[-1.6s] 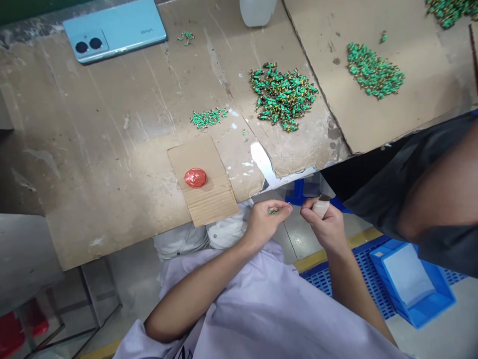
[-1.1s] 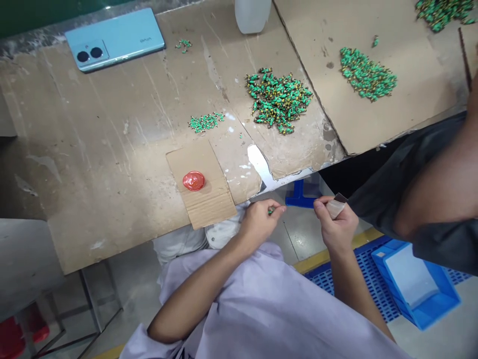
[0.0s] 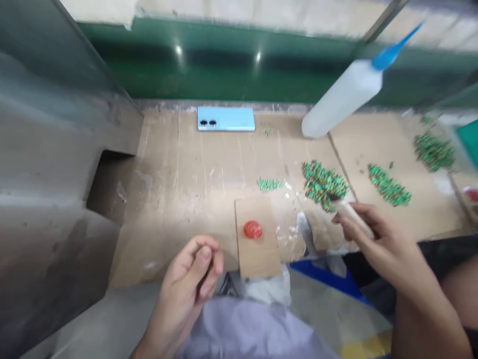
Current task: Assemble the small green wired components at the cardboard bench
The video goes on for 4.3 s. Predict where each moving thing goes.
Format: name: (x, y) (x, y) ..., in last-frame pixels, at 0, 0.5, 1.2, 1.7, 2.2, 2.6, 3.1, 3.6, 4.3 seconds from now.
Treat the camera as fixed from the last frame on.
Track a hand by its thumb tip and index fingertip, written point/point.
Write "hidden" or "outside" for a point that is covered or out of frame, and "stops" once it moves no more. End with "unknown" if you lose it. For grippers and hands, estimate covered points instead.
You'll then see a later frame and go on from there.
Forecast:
tape-wrapped blade knife: (353, 217) (296, 151) (296, 156) stops
tiny green plastic part: hidden hidden hidden hidden (272, 264) (270, 266) (268, 268) (266, 236) (270, 239)
green and gold miniature figure: hidden (195, 260) (223, 255) (237, 264) (249, 272) (250, 271) (251, 268) (248, 269) (244, 271)
left hand: (212, 247)/(215, 257) (203, 252)/(205, 254) (225, 246)/(221, 252) (242, 252)/(237, 258) (261, 272)/(265, 263) (270, 274)/(275, 276) (266, 267)/(267, 272) (231, 247)/(239, 242) (241, 264)/(252, 259)
right hand: (339, 224)/(334, 213) (296, 155)/(291, 149) (291, 197)/(289, 199) (293, 209)/(296, 214) (274, 268)/(272, 262) (271, 268)/(277, 270) (265, 270)/(270, 275) (266, 238)/(268, 240) (269, 241)/(270, 244)

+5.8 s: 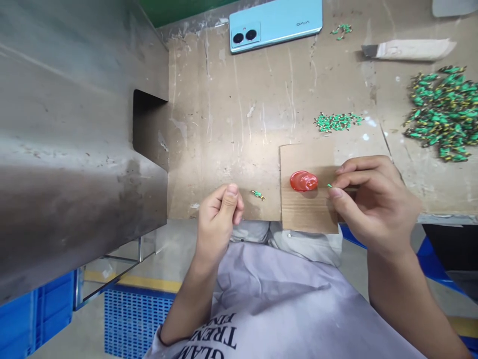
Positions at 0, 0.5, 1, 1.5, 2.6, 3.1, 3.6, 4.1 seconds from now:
tiny green plastic part: (329, 185) (332, 186) (334, 185) (336, 185) (331, 186) (318, 183) stops
green and gold miniature figure: (257, 194) (257, 194) (258, 194) (291, 227) (279, 218) (287, 210) stops
small bunch of green and gold figures: hidden hidden hidden (244, 236) (241, 218) (250, 210) stops
left hand: (237, 182)/(239, 211) (233, 187)/(239, 221) (253, 197)/(256, 191) (291, 233)/(283, 233) (283, 214)/(271, 213) (288, 210)/(282, 206) (289, 207)/(287, 205) (287, 203)/(287, 199)
right hand: (328, 188)/(332, 191) (327, 188)/(333, 191) (331, 187)/(337, 192) (333, 187)/(337, 191) (330, 186)/(335, 190) (319, 184)/(323, 187) stops

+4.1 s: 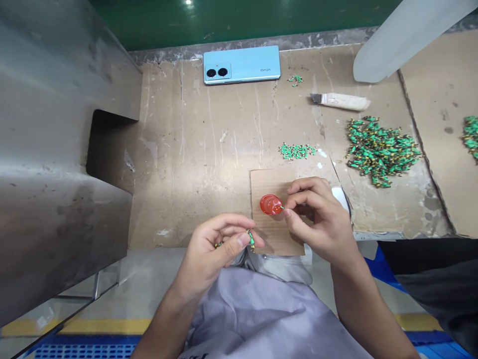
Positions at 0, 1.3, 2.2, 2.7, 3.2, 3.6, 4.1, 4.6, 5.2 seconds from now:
tiny green plastic part: (282, 208) (283, 209) (308, 215) (299, 214) (408, 243) (286, 254) (299, 248) (306, 256) hidden
green and gold miniature figure: (251, 240) (250, 235) (259, 237) (252, 224) (262, 237) (275, 257) (276, 261) (279, 266) (377, 187)
small bunch of green and gold figures: (219, 244) (219, 240) (223, 247) (221, 240) (223, 244) (232, 255) (231, 255) (234, 258) hidden
left hand: (253, 234)/(254, 228) (250, 228)/(254, 224) (258, 238)/(261, 235) (252, 227)/(252, 224) (263, 238)/(258, 232) (280, 261)/(273, 248) (286, 273)/(270, 258) (291, 280)/(274, 264) (383, 198)/(385, 193)
right hand: (284, 208)/(286, 213) (286, 210)/(288, 215) (306, 214)/(312, 225) (305, 216)/(307, 220) (374, 232)/(378, 248) (285, 250)/(289, 260) (295, 247)/(299, 255) (301, 255)/(306, 263) (348, 212)/(348, 221)

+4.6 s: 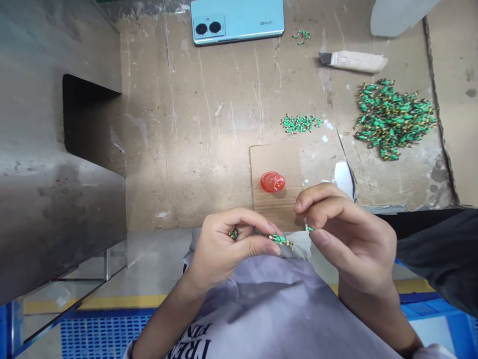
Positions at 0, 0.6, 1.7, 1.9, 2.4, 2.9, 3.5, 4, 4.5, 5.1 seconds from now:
tiny green plastic part: (309, 229) hidden (328, 196) (312, 188) (287, 213) (278, 229) (277, 233) (277, 234) hidden hidden
green and gold miniature figure: (280, 240) (380, 158) (350, 119) stops
green and gold miniature figure: hidden hidden (250, 195) (230, 200) (262, 219) (273, 233) (275, 238) (274, 239) (275, 243) (278, 246)
small bunch of green and gold figures: (234, 234) hidden hidden hidden (238, 216) (238, 229) (240, 229) (241, 229) (243, 230) (252, 230)
left hand: (294, 252)/(275, 238) (396, 164)/(398, 159) (275, 199)/(262, 188) (250, 202)/(242, 195) (272, 218)/(266, 212) (284, 236)/(277, 221) (280, 241)/(279, 229) (278, 244)/(281, 230) (280, 249)/(283, 237) (278, 247)/(272, 237)
right hand: (303, 229)/(309, 236) (351, 186)/(352, 195) (320, 193)/(325, 200) (309, 188)/(313, 197) (283, 213)/(290, 224) (276, 227)/(283, 238) (273, 230)/(281, 242) (274, 234)/(284, 246) (276, 234)/(286, 250) (280, 237)/(284, 251)

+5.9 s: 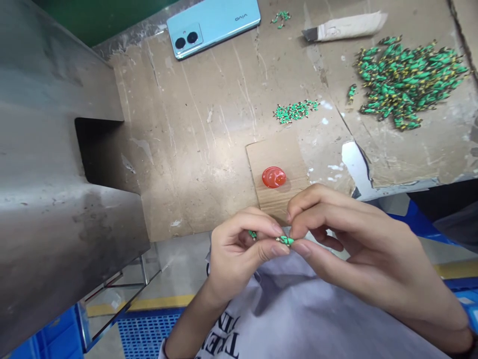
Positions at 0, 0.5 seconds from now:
green and gold miniature figure: (285, 240) (290, 252)
left hand: (298, 256)/(282, 238) (302, 264)/(284, 255)
right hand: (285, 246)/(295, 250) (289, 258)/(290, 254)

